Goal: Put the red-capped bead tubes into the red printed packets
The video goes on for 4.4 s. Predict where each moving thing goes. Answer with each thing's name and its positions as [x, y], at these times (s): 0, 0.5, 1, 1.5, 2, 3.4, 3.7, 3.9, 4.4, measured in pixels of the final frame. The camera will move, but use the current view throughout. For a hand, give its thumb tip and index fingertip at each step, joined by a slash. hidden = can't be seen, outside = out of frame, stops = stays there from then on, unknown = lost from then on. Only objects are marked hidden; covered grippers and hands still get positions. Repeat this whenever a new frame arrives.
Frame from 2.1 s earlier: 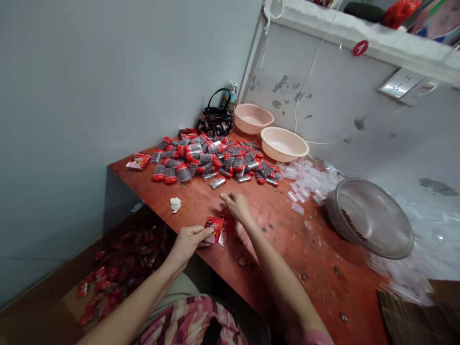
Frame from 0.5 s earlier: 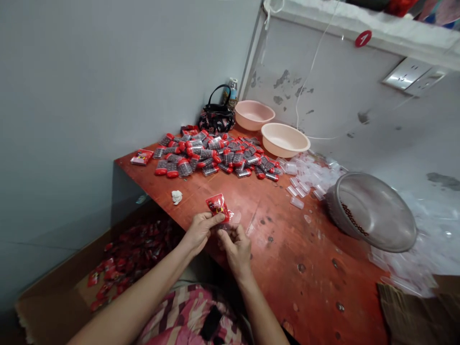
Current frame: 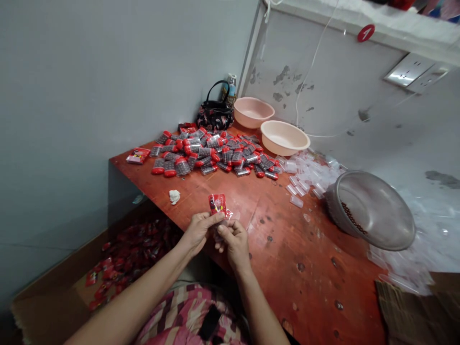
red printed packet: [217, 207] [217, 211] [212, 219] hidden hidden hidden hidden hidden hidden
red printed packet: hidden hidden [222, 219] [222, 219] [225, 218] [198, 210] [187, 207] [185, 205] [207, 213]
red-capped bead tube: [220, 222] [218, 224] [215, 231] hidden hidden hidden hidden hidden hidden
red-capped bead tube: [243, 172] [243, 172] [243, 172] [243, 172] [243, 172] [239, 171] [234, 187] [230, 202] [217, 226]
left hand: [223, 216]/[225, 224] [222, 222]/[224, 230] [218, 231]/[220, 237] [194, 234]/[193, 223] [220, 220]/[224, 213] [203, 212]/[202, 218] [192, 205]/[192, 205] [191, 203]/[190, 203] [213, 207]/[213, 212]
right hand: [221, 227]/[222, 229] [221, 228]/[223, 231] [216, 234]/[223, 235] [235, 222]/[235, 229] [234, 219]/[235, 215] [239, 169]/[242, 172] unknown

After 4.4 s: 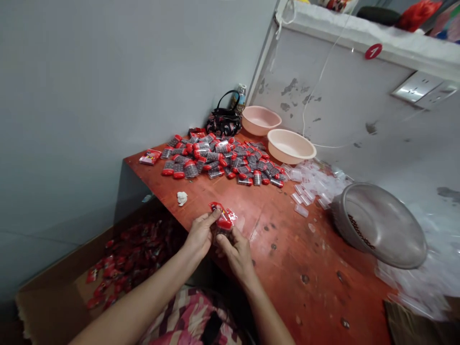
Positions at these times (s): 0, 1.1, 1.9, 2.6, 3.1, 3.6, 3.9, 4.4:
red printed packet: [218, 215] [227, 211] [225, 217] hidden hidden hidden hidden hidden
red printed packet: [225, 224] [225, 224] [225, 224] [225, 224] [231, 220] [219, 225] [211, 220] [213, 214]
red-capped bead tube: hidden hidden hidden hidden hidden hidden [258, 177] [236, 220]
left hand: [220, 210]/[220, 216] [229, 220]/[232, 228] [227, 226]/[227, 232] [223, 231]/[224, 217] [226, 224]/[230, 215] [221, 227]/[220, 232] [216, 219]/[215, 223] [215, 205]/[215, 206]
right hand: [222, 236]/[220, 233] [230, 229]/[229, 231] [228, 238]/[230, 232] [240, 230]/[238, 235] [237, 217]/[241, 209] [243, 192]/[244, 194] [256, 178]/[257, 179] [240, 226]/[239, 225]

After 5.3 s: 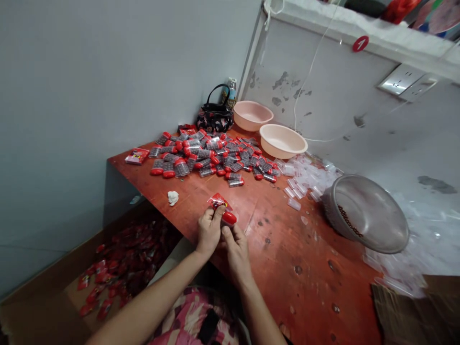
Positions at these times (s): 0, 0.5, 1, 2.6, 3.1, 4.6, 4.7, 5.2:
red printed packet: [218, 206] [221, 208] [212, 209] [223, 229] [210, 218] [223, 216] stops
red-capped bead tube: [228, 223] [226, 223] hidden [246, 216] [245, 220] [227, 232] [226, 231] [223, 233]
left hand: [222, 209]/[223, 217] [222, 213]/[224, 214] [212, 206]/[215, 211] [223, 231]/[221, 236] [209, 217]/[209, 217] [228, 224]/[229, 231] [229, 225]/[230, 232] [228, 230]/[235, 235]
right hand: [229, 228]/[222, 223] [231, 218]/[222, 213] unknown

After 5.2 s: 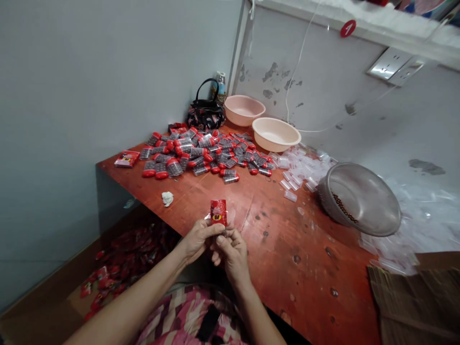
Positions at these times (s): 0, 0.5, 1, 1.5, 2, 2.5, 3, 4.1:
red printed packet: [218, 215] [206, 218] [147, 221] hidden hidden hidden hidden hidden
red printed packet: [217, 216] [217, 216] [217, 216] [217, 216] [221, 217] [206, 218] [189, 214] [211, 209]
red-capped bead tube: [219, 230] [213, 233] [159, 225] hidden hidden hidden hidden hidden
red-capped bead tube: [231, 178] [231, 178] [231, 178] [231, 178] [231, 178] [231, 178] [233, 179] [216, 227]
left hand: [224, 226]/[231, 231] [214, 226]/[219, 230] [158, 228]/[173, 223] [215, 220]/[219, 211] [214, 221]/[218, 211] [208, 219]/[208, 225] [195, 210]/[194, 215] [216, 218]/[217, 220]
right hand: [221, 236]/[223, 237] [220, 238]/[221, 233] [209, 233]/[212, 236] [226, 228]/[226, 235] [224, 212]/[229, 205] [226, 184]/[230, 189] [232, 182]/[234, 183] [217, 235]/[216, 233]

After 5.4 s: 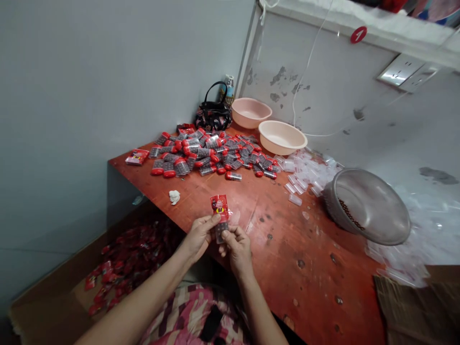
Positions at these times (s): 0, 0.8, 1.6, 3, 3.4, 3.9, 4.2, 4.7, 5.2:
red printed packet: [222, 216] [222, 216] [222, 216] [217, 222] [204, 214] [204, 206] [214, 207] [220, 207] [221, 207]
red-capped bead tube: [234, 175] [234, 175] [234, 175] [234, 175] [233, 173] [219, 224] [222, 224] stops
left hand: [219, 216]/[224, 225] [223, 218]/[226, 223] [218, 228]/[221, 235] [218, 219]/[219, 225] [205, 213]/[205, 218] [204, 204]/[204, 205] [215, 206]/[215, 208] [225, 216]/[225, 220] [226, 217]/[228, 228]
right hand: [225, 232]/[225, 232] [225, 235]/[225, 233] [223, 233]/[227, 230] [221, 213]/[220, 208] [237, 177]/[234, 176] [221, 234]/[216, 233] [223, 233]/[219, 232] [226, 232]/[222, 228] [227, 228]/[220, 233]

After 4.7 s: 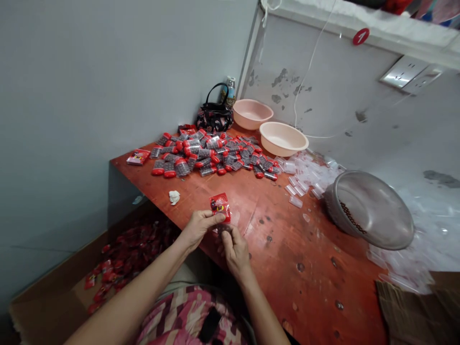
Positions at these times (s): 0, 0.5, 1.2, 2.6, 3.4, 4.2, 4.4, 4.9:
red printed packet: [220, 208] [221, 208] [223, 211] [198, 221] hidden hidden hidden hidden
red printed packet: [219, 216] [219, 216] [219, 216] [219, 216] [219, 216] [224, 216] [218, 217] [212, 209]
red-capped bead tube: [224, 224] [223, 224] [227, 222] [203, 232] hidden hidden hidden hidden
red-capped bead tube: [270, 175] [270, 175] [270, 175] [270, 175] [270, 175] [270, 175] [269, 175] [254, 199]
left hand: [224, 217]/[225, 221] [226, 219]/[227, 230] [226, 223]/[226, 228] [208, 231]/[206, 241] [218, 219]/[223, 211] [223, 222]/[222, 226] [218, 219]/[217, 224] [211, 211]/[212, 212]
right hand: [225, 233]/[221, 230] [226, 229]/[219, 234] [227, 233]/[222, 230] [211, 226]/[214, 225] [233, 231]/[232, 234] [241, 196]/[240, 196] [266, 174]/[266, 172] [261, 195]/[263, 192]

